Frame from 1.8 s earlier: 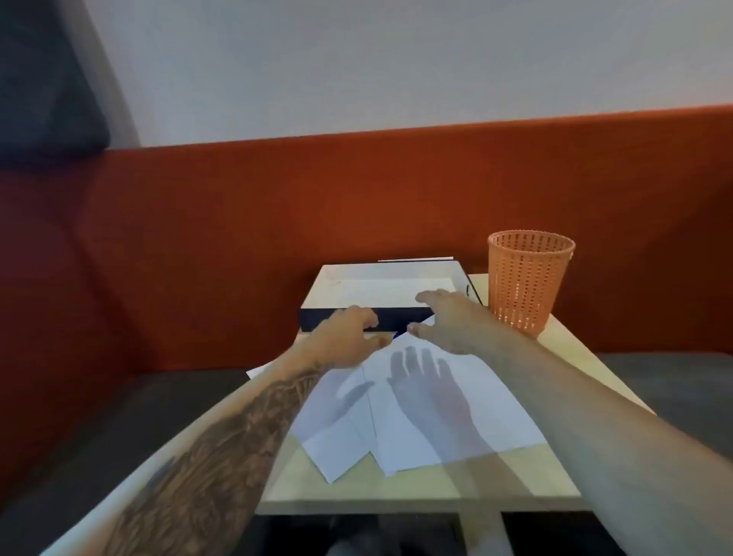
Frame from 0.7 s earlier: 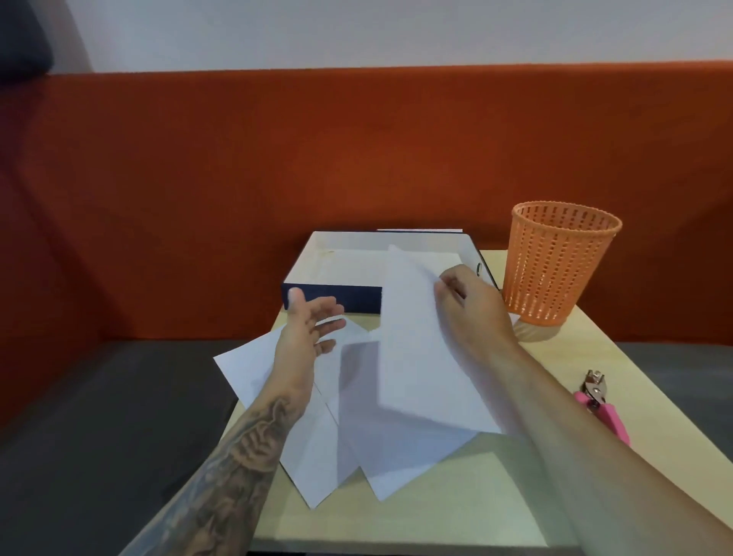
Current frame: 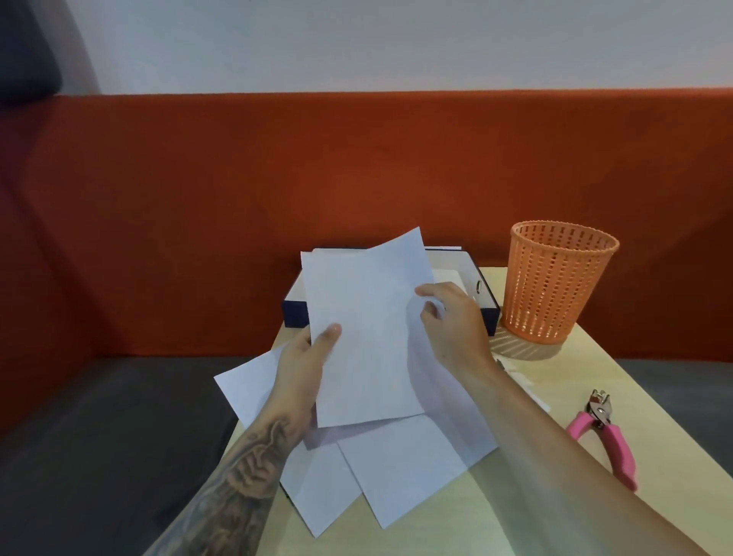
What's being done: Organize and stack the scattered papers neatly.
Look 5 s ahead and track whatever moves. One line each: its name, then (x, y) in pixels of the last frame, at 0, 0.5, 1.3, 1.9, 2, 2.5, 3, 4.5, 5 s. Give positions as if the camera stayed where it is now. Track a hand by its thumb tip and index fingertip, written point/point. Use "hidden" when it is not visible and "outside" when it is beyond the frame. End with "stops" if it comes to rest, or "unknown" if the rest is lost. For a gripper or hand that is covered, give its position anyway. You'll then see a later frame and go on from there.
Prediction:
white paper sheet: (372, 332) (345, 328) (367, 327) (361, 308) (368, 310) (347, 311) (368, 313) (397, 288) (305, 307)
white paper sheet: (407, 447) (414, 429) (435, 409) (422, 400) (418, 401) (402, 309) (436, 278) hidden hidden
left hand: (335, 321)/(345, 321) (308, 342)/(314, 332) (343, 352)/(348, 328) (340, 347)/(334, 318) (339, 343)/(340, 324) (313, 334)/(305, 326) (333, 328)/(335, 323) (329, 284)/(341, 268) (247, 303)/(252, 297)
right hand: (429, 305)/(416, 287) (437, 346)/(458, 329) (460, 295)/(457, 281) (439, 312)/(444, 297) (448, 313)/(446, 316) (443, 307)/(453, 302) (437, 322)/(436, 297) (448, 304)/(449, 269) (408, 310)/(401, 329)

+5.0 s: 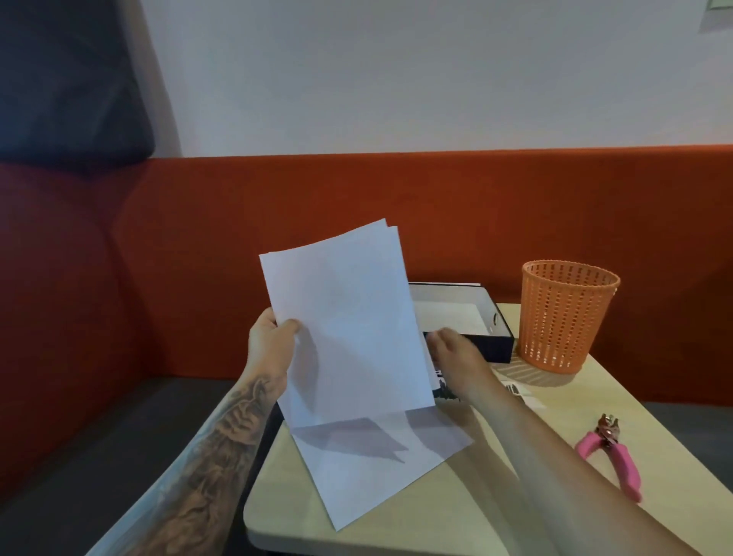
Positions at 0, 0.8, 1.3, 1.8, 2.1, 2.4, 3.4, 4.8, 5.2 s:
white paper sheet: (344, 327) (355, 355) (355, 359) (366, 360) (398, 357) (421, 366) (419, 321) (422, 303) (419, 328)
white paper sheet: (366, 447) (404, 427) (421, 425) (457, 383) (475, 351) hidden hidden hidden hidden
left hand: (296, 324)/(300, 319) (308, 351)/(311, 346) (309, 356)/(311, 350) (323, 353)/(325, 350) (352, 352)/(356, 351) (366, 350)/(373, 343) (360, 310)/(363, 304) (349, 308)/(355, 310) (353, 350)/(361, 337)
right hand: (430, 334)/(424, 351) (439, 372)/(440, 371) (442, 374)/(442, 375) (476, 341)/(478, 333) (485, 331)/(488, 321) (477, 325)/(468, 324) (470, 326)/(468, 307) (492, 311)/(486, 305) (481, 358)/(475, 339)

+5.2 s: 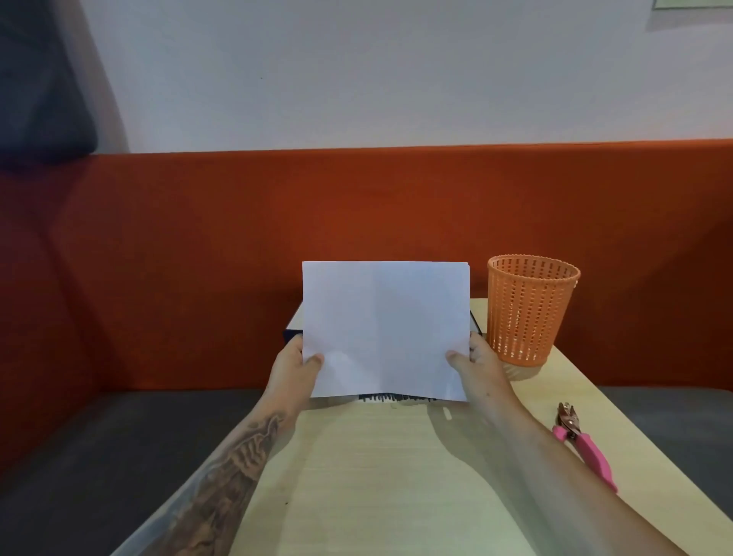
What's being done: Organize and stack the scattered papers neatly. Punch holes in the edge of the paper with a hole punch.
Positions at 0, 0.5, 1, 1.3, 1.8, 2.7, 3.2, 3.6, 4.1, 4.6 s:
white paper sheet: (386, 329) (389, 297) (364, 307) (356, 295) (397, 315) (362, 325) (358, 326) (335, 312) (298, 299) (299, 299)
pink-handled hole punch: (575, 438) (575, 438) (575, 438) (575, 438) (575, 438) (575, 438) (524, 415) (438, 386) (379, 375) (380, 377)
left hand: (319, 355)/(326, 341) (325, 326)/(336, 331) (360, 335)/(353, 328) (344, 323)/(340, 311) (364, 330)/(362, 324) (350, 340)/(341, 345) (350, 341)/(329, 347) (332, 331)/(325, 338) (304, 323)/(298, 327) (303, 322)/(298, 325)
right hand: (449, 356)/(442, 338) (442, 346)/(435, 333) (415, 358)/(404, 350) (441, 329)/(463, 305) (444, 348)/(440, 328) (505, 405)/(517, 387) (511, 416)/(530, 395) (447, 377)/(441, 396) (393, 361)/(388, 405) (390, 364)/(390, 402)

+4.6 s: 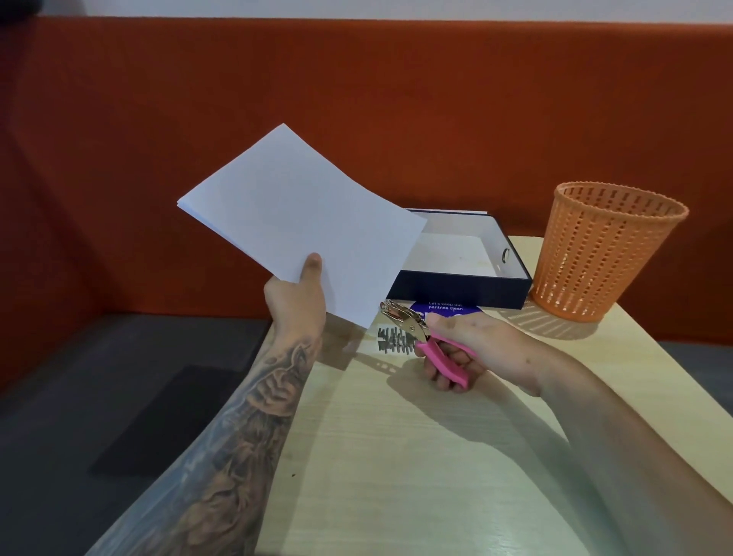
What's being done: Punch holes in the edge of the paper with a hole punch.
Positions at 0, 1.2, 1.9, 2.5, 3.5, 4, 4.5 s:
white paper sheet: (309, 224) (320, 223) (327, 233) (343, 247) (351, 250) (326, 239) (334, 243)
pink-handled hole punch: (429, 342) (422, 348) (429, 360) (439, 372) (438, 373) (442, 358) (452, 348)
left hand: (314, 253)/(308, 257) (325, 255)/(318, 259) (331, 266)/(326, 266) (342, 276)/(336, 282) (349, 279)/(339, 286) (331, 269)/(326, 274) (334, 272)/(328, 274)
right hand: (425, 313)/(419, 357) (416, 323)/(416, 361) (414, 332)/(427, 375) (419, 339)/(434, 387) (417, 341)/(439, 388) (433, 326)/(440, 378) (444, 317)/(448, 360)

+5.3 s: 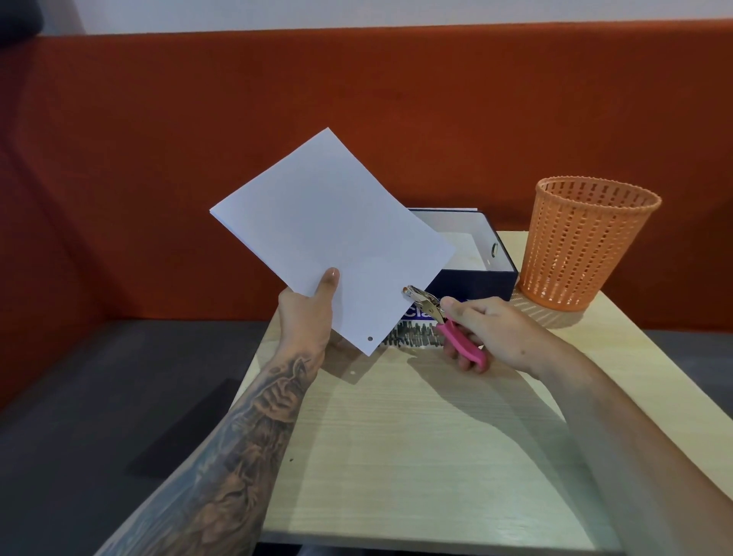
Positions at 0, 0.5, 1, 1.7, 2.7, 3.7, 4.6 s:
white paper sheet: (336, 240) (336, 241) (356, 257) (363, 264) (332, 238) (408, 237) (416, 189)
pink-handled hole punch: (447, 326) (447, 327) (448, 346) (449, 349) (465, 302) (517, 282) (501, 280)
left hand: (332, 266)/(320, 275) (333, 267)/(318, 278) (343, 282)/(340, 284) (350, 283)/(348, 289) (327, 268)/(319, 273) (350, 274)/(361, 271) (408, 299)/(412, 301)
right hand: (440, 298)/(442, 336) (438, 302)/(447, 341) (431, 320)/(449, 363) (432, 321)/(453, 366) (455, 309)/(461, 327) (473, 283)/(479, 267) (458, 274)/(460, 256)

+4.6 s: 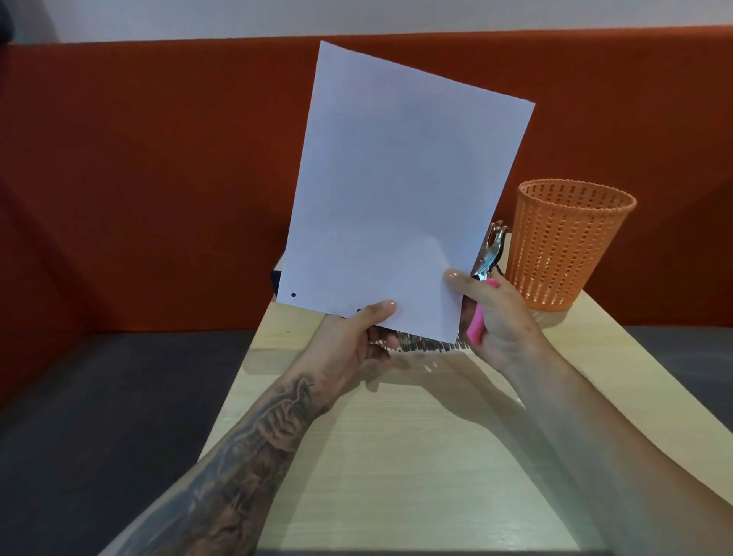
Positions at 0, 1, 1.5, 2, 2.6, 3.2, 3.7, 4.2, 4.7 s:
white paper sheet: (399, 195) (271, 213) (262, 221) (258, 231) (272, 220) (280, 231) (325, 276) (346, 286) (366, 286)
pink-handled hole punch: (486, 283) (423, 319) (401, 328) (398, 327) (393, 325) (391, 326) (420, 327) (431, 360) (444, 366)
left hand: (394, 305)/(398, 306) (338, 277)/(341, 284) (333, 275)/(335, 280) (330, 276)/(330, 275) (342, 277)/(347, 283) (348, 281)/(353, 285) (342, 284)/(356, 299) (356, 311)/(368, 327) (373, 310)/(375, 334)
right hand: (443, 278)/(444, 260) (419, 313)/(397, 322) (395, 322)/(381, 352) (387, 323)/(379, 343) (388, 313)/(371, 346) (384, 302)/(376, 343) (411, 300)/(403, 344) (418, 330)/(409, 376) (433, 339)/(426, 385)

